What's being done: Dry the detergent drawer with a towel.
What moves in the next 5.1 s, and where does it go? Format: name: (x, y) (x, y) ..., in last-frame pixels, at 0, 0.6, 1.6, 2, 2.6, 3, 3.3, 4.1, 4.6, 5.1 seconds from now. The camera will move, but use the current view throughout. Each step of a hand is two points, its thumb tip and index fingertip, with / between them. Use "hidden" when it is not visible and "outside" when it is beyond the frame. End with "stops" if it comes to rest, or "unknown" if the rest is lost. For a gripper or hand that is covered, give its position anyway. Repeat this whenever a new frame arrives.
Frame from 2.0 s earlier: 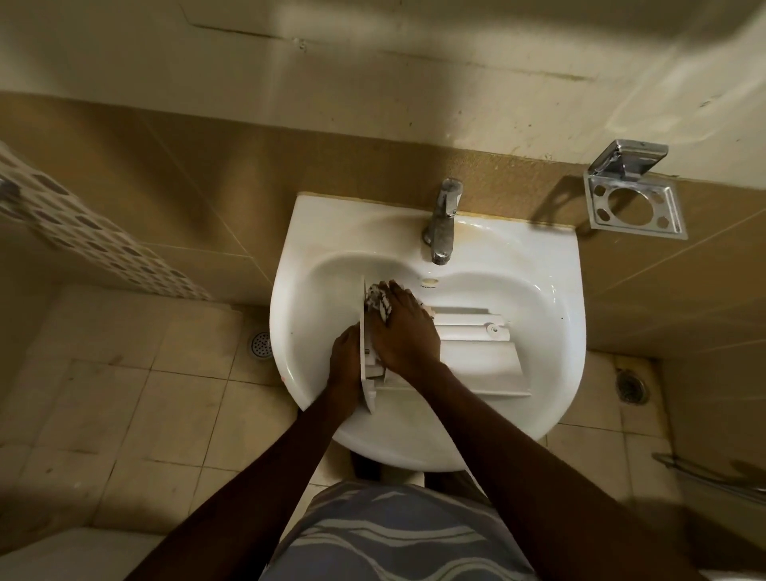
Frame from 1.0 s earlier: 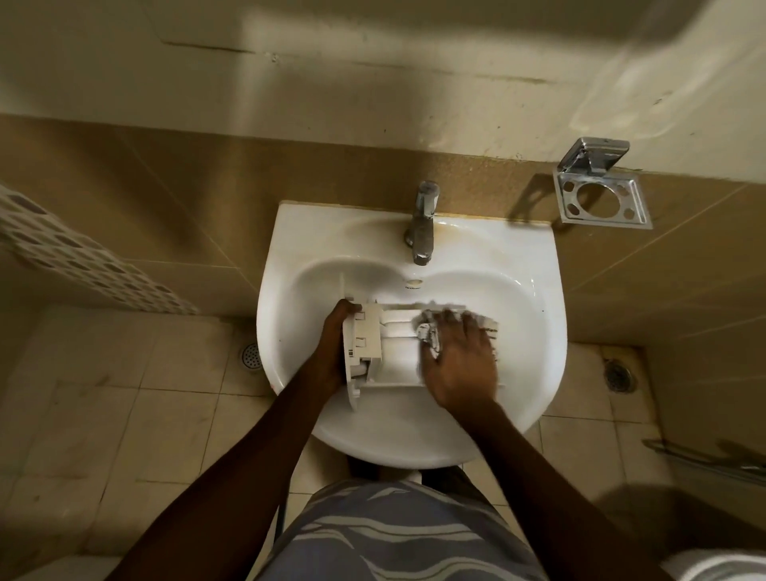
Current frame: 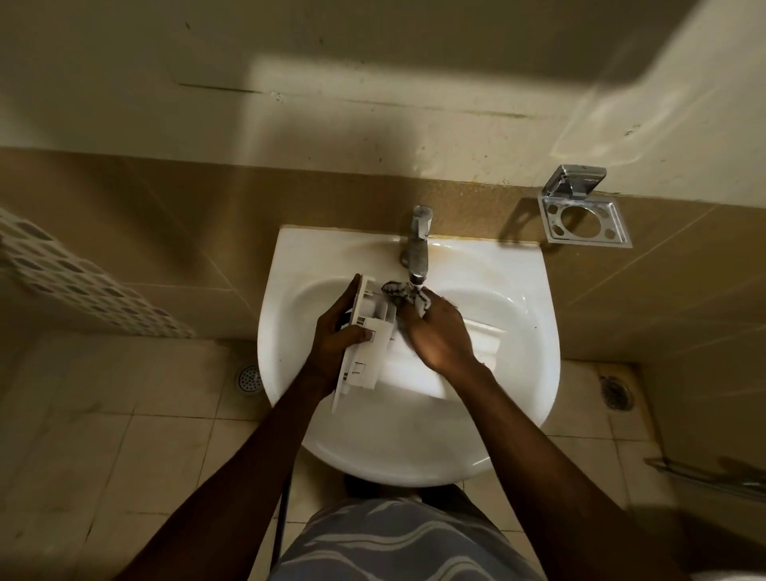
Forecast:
white plastic detergent drawer: (409, 357) (416, 350) (406, 360) (433, 363) (402, 366) (415, 360) (416, 368) (419, 354) (417, 352) (422, 360)
black-and-white checked towel: (407, 296) (470, 311) (450, 352) (382, 335) (401, 337) (456, 347) (400, 333) (417, 373) (417, 357) (428, 382)
left hand: (375, 335)/(364, 290) (365, 295)/(367, 277) (358, 315)/(358, 328) (363, 308)/(360, 326) (359, 313)/(358, 324) stops
right hand: (401, 296)/(388, 291) (442, 315)/(450, 311) (440, 337)/(433, 334) (380, 355)/(379, 318) (399, 353)/(397, 316) (459, 360)/(448, 341) (398, 343)/(396, 338) (419, 384)/(421, 366) (408, 352)/(407, 360) (429, 389)/(436, 386)

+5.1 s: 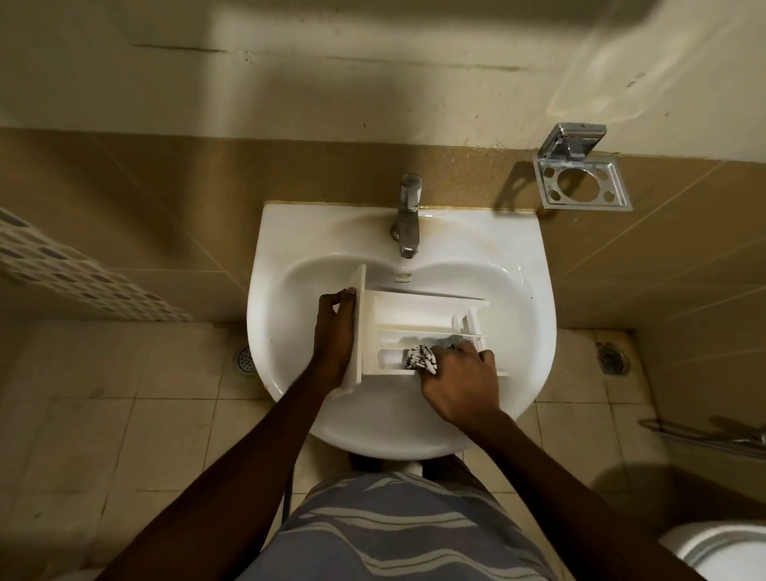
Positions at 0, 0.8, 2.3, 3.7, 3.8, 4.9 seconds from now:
white plastic detergent drawer: (416, 335) (399, 338) (403, 320) (391, 320) (392, 315) (429, 304)
black-and-white checked towel: (423, 357) (435, 322) (454, 261) (386, 306) (411, 295) (430, 336)
left hand: (349, 290)/(350, 299) (347, 293)/(348, 297) (340, 263)/(341, 251) (318, 254)/(327, 265) (309, 255)/(318, 268) (344, 272)/(349, 283)
right hand: (423, 364)/(431, 361) (440, 303)/(433, 301) (443, 260)/(443, 263) (395, 331)/(387, 303) (419, 311)/(412, 302) (433, 372)/(422, 332)

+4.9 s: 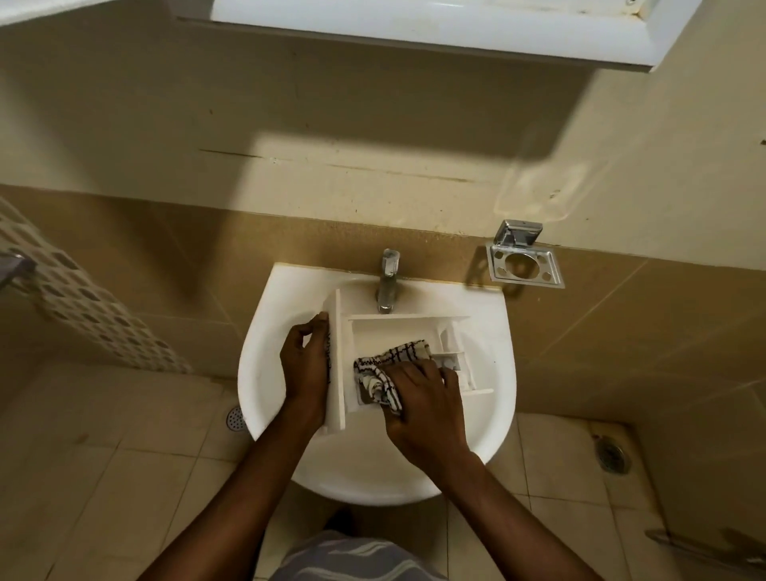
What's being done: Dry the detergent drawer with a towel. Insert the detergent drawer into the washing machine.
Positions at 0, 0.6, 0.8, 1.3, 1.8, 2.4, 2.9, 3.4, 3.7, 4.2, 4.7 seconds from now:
white plastic detergent drawer: (393, 350) (365, 349) (372, 345) (379, 349) (378, 354) (388, 358) (411, 349) (403, 342) (391, 333) (350, 361) outside
black-and-white checked towel: (385, 373) (412, 342) (374, 371) (395, 379) (439, 344) (385, 337) (530, 250) (510, 243) (517, 255) stops
left hand: (323, 316)/(328, 327) (297, 304)/(302, 323) (306, 306)/(309, 319) (311, 298)/(316, 309) (309, 300)/(314, 308) (330, 297)/(334, 303) (349, 284)/(353, 290) (334, 282)/(339, 288) (317, 278)/(324, 285) (247, 310)/(259, 317) outside
right hand: (389, 408)/(383, 372) (402, 342)/(403, 338) (370, 389)/(367, 370) (393, 397)/(397, 395) (442, 335)/(431, 342) (380, 340)/(378, 339) (543, 235)/(531, 243) (478, 259)/(504, 237) (479, 314)/(477, 317) (427, 345)/(431, 339) (261, 524)/(267, 495)

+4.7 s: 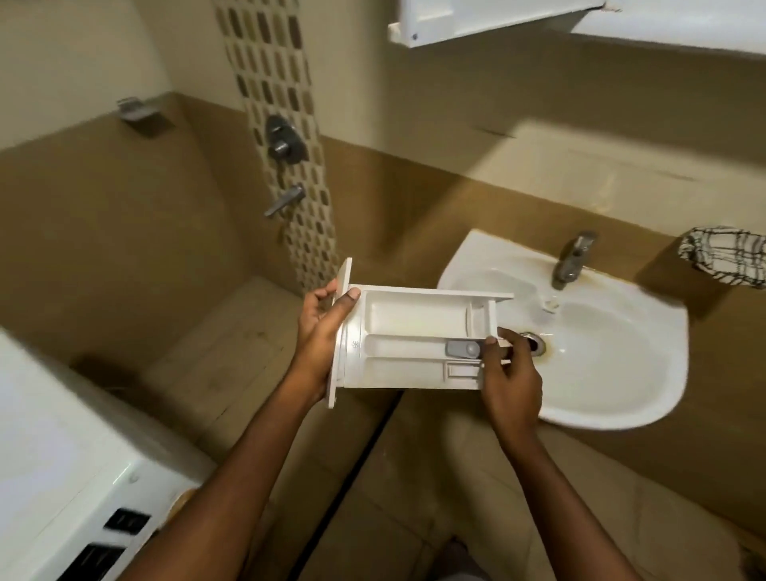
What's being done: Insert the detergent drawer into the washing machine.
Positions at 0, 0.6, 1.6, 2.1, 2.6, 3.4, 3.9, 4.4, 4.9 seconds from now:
white plastic detergent drawer: (413, 339) outside outside outside outside outside outside outside outside
left hand: (357, 294)/(344, 287) outside unknown
right hand: (497, 339)/(497, 331) (294, 484)/(275, 511) outside outside outside outside outside outside outside

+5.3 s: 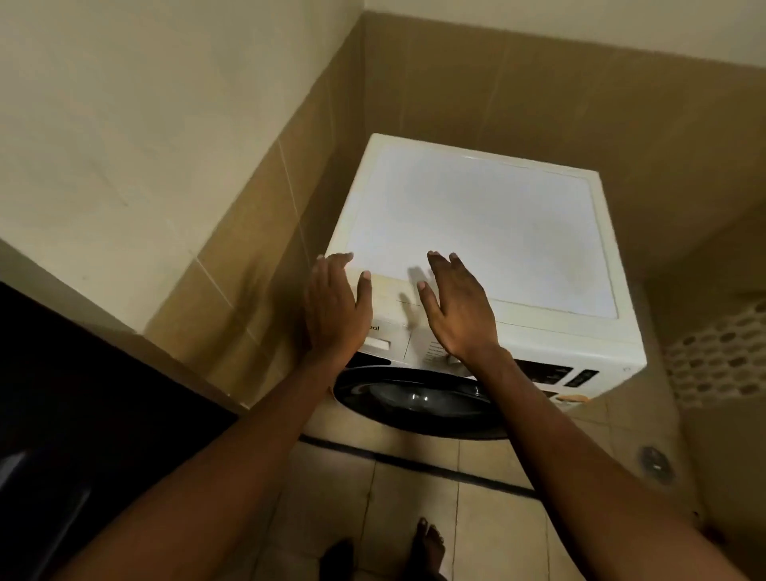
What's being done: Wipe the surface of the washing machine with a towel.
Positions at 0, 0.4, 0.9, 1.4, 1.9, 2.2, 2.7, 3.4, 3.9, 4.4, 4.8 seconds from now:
left hand: (365, 273)/(351, 259) (446, 253)/(441, 203) outside outside unknown
right hand: (425, 283)/(433, 255) (538, 290)/(565, 244) outside unknown

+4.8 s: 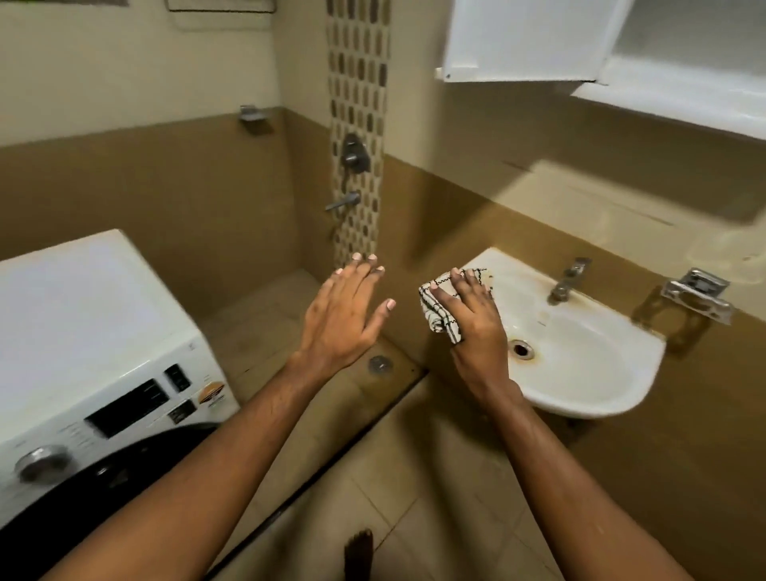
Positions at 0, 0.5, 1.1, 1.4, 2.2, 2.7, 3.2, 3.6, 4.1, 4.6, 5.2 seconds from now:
black-and-white checked towel: (448, 302) (188, 362) outside outside outside outside outside outside outside outside outside
left hand: (388, 301)/(377, 270) (106, 390)/(86, 349) outside outside outside outside outside outside outside outside outside
right hand: (445, 322)/(436, 284) (217, 379)/(181, 342) outside outside outside outside outside outside outside outside outside

